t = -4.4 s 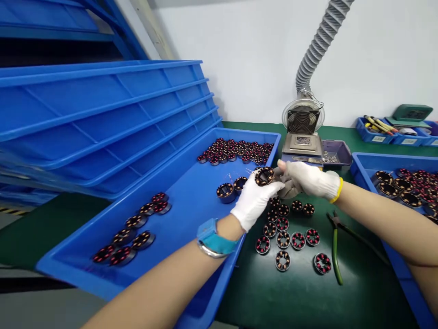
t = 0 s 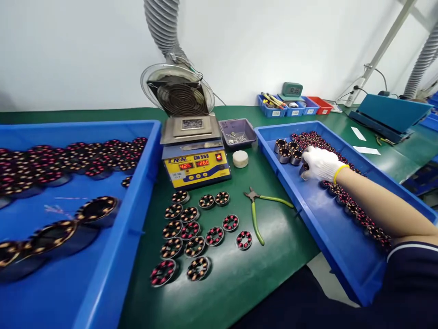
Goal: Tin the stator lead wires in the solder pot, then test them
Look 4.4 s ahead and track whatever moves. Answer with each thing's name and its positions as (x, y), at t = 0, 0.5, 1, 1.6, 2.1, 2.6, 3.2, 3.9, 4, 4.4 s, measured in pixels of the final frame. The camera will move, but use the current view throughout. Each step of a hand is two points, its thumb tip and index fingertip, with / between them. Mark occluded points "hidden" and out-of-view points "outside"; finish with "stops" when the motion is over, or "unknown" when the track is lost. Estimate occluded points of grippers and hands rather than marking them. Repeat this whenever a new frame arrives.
large wound stator with steel rim: (305, 168) (313, 173) (198, 193) (174, 208) (177, 189) (178, 171) (171, 165) (166, 177) (170, 171) (166, 175)
right hand: (302, 176)/(303, 162) (308, 174)/(315, 174) (176, 214)/(189, 163) (167, 212)/(170, 196) (172, 207)/(183, 170) (170, 168)/(183, 165) (169, 164)/(176, 164) (155, 188)/(177, 155) (158, 185)/(180, 153) (161, 190)/(177, 153)

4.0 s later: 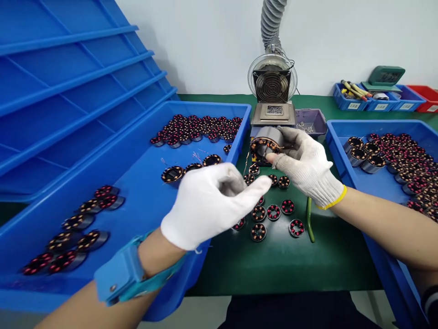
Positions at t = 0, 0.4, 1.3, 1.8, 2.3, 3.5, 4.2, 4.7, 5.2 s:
large wound stator with steel rim: (267, 145) (264, 148) (281, 86) (276, 90) (280, 78) (284, 84) (243, 154) (268, 113) (282, 95)
left hand: (263, 176)/(239, 192) (266, 174)/(264, 183) (290, 210)/(284, 215) (290, 209)/(281, 217) (284, 178)/(277, 168) (279, 170)/(271, 161) (257, 157)/(246, 148) (269, 166)/(247, 146) (274, 171)/(255, 151)
right hand: (262, 155)/(274, 131) (262, 159)/(273, 131) (276, 95)/(282, 76) (272, 101)/(275, 81) (272, 81)/(280, 65) (276, 88)/(288, 76) (235, 140)/(243, 158) (261, 113)/(265, 110) (277, 100)/(282, 87)

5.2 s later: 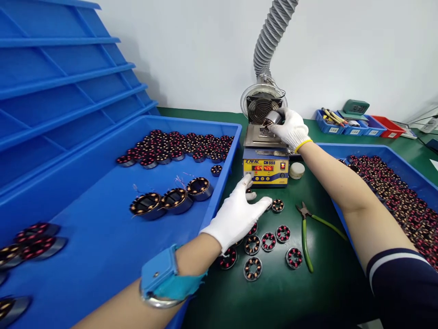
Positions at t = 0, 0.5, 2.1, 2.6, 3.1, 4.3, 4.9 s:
large wound stator with steel rim: (274, 119) (272, 122) (171, 215) (195, 207) stops
large wound stator with steel rim: hidden hidden hidden (368, 183) (356, 178) (267, 200) (278, 188)
left hand: (271, 196)/(250, 174) (273, 197)/(252, 175) (174, 218)/(186, 213) unknown

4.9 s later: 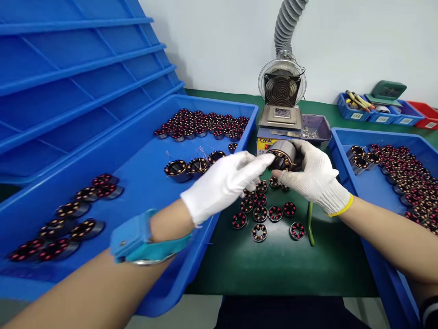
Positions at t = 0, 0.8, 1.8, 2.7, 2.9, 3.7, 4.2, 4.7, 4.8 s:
large wound stator with steel rim: (282, 156) (301, 98) (285, 95) (253, 152) (251, 157) (295, 94) (290, 103) (292, 101) (294, 97)
left hand: (268, 158)/(260, 172) (289, 176)/(279, 184) (292, 188)/(287, 198) (267, 164)/(259, 145) (258, 174)/(262, 164) (280, 189)/(274, 170) (281, 194)/(277, 173) stops
right hand: (270, 172)/(281, 144) (296, 111)/(307, 87) (287, 111)/(288, 90) unknown

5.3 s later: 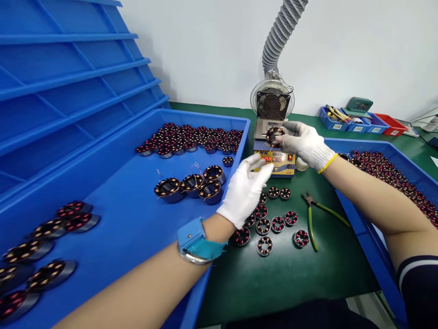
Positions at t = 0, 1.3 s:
large wound stator with steel rim: (276, 136) (272, 174)
right hand: (276, 137)/(282, 125) (271, 173)/(272, 164)

